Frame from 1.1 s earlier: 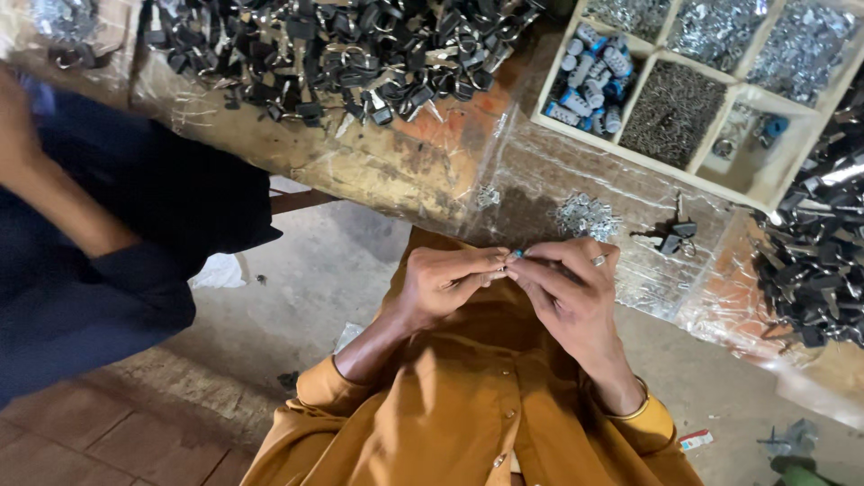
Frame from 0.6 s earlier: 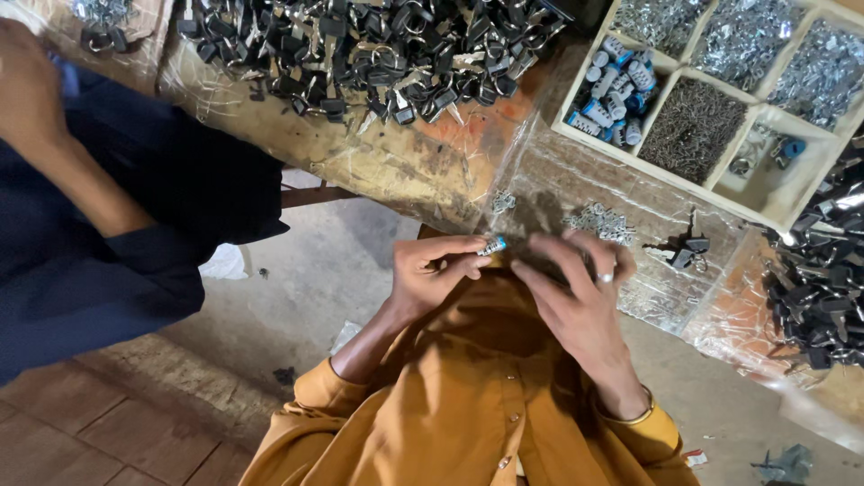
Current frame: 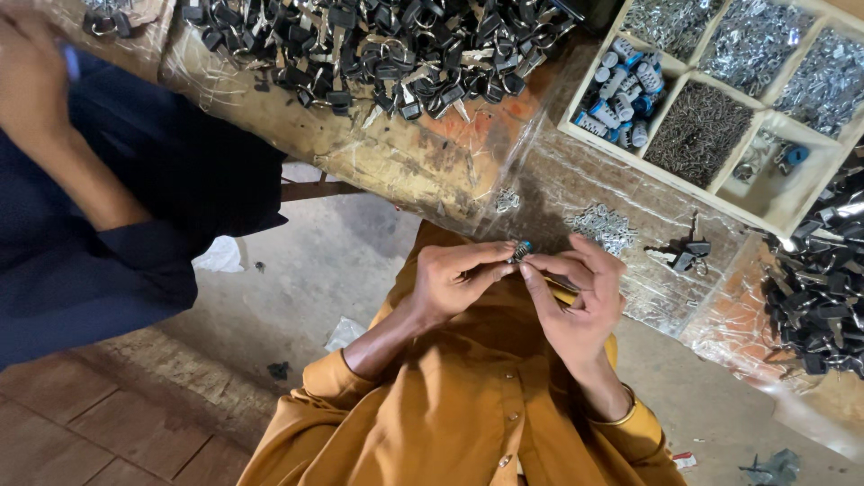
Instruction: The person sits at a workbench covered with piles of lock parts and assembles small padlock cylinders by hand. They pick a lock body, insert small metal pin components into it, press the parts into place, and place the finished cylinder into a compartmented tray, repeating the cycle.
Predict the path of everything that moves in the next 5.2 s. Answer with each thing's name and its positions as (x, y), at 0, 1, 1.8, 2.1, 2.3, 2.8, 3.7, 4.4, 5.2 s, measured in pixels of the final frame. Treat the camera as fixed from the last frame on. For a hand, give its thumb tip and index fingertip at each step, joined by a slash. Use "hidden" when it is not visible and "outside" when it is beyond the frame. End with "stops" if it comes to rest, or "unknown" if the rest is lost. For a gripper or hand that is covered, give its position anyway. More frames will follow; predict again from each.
blue-capped lock cylinder: (520, 251) (517, 245) (525, 250) (537, 257) (537, 260) (563, 310) (561, 295) hidden hidden
black-headed keys on a ring: (687, 252) (687, 252) (687, 252) (687, 252) (687, 252) (687, 252) (599, 308) hidden hidden
left hand: (506, 267)/(508, 247) (497, 260)/(502, 247) (513, 263)/(515, 241) (519, 274)/(526, 260) (520, 278)/(529, 266) (552, 309)/(563, 300) (555, 299)/(559, 289) (561, 284)/(562, 267) (581, 143)/(594, 105)
right hand: (525, 266)/(557, 243) (516, 266)/(522, 254) (544, 287)/(550, 279) (542, 271)/(555, 262) (540, 280)/(559, 268) (601, 297)/(618, 278) (576, 308)/(580, 290) unknown

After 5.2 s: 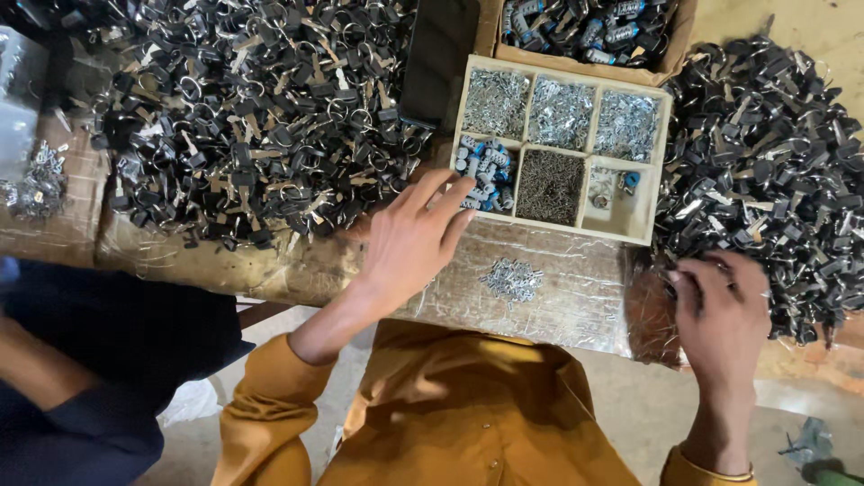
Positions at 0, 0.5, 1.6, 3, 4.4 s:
handful of small metal lock wafers: hidden hidden hidden (616, 134) (601, 317)
left hand: (468, 215)/(467, 186) (493, 195)/(490, 178) (530, 190)/(536, 167) (523, 188)/(527, 165) (518, 189)/(523, 165)
right hand: (681, 275)/(688, 268) (632, 274)/(640, 264) (634, 160)/(615, 117) (624, 150)/(615, 122) (593, 324)/(584, 306)

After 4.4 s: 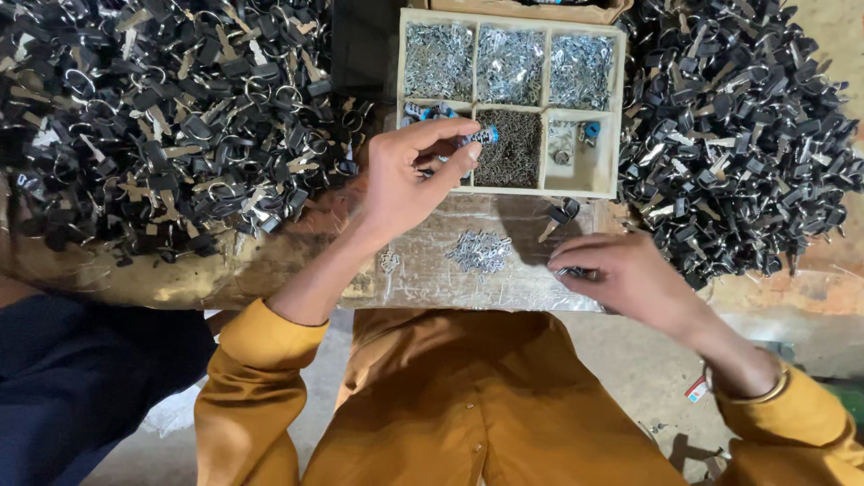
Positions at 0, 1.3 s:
handful of small metal lock wafers: (574, 273) (553, 273)
right hand: (567, 281)/(556, 264) (578, 282)/(579, 265)

